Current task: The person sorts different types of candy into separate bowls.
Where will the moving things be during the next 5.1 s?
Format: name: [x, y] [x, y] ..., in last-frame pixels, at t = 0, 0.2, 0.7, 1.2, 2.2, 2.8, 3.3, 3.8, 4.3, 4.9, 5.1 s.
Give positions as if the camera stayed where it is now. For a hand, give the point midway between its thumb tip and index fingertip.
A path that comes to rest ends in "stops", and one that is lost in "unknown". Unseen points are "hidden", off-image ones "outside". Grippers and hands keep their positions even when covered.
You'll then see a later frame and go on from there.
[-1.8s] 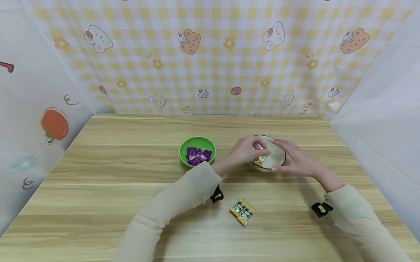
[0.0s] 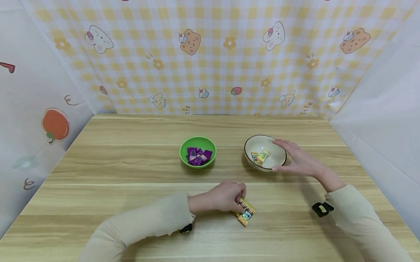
yellow wrapped candy: [241, 206] [242, 205] [241, 201] [242, 195] [258, 165] [261, 153] [262, 156] [261, 157] stops
left hand: [241, 207] [240, 206] [237, 206] [241, 201] [257, 169] [264, 155] [267, 150] [265, 156] [257, 170] [247, 199] [244, 203]

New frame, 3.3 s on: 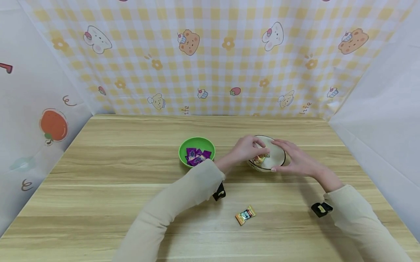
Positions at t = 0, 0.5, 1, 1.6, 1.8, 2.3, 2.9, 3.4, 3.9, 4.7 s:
yellow wrapped candy: [245, 215] [245, 215] [245, 215] [245, 215] [245, 215] [246, 215] [248, 214] [247, 210] [248, 201] [255, 167]
left hand: [266, 151] [264, 156] [256, 170] [246, 200] [243, 204] [245, 211] [244, 218] [242, 215] [245, 207] [257, 170]

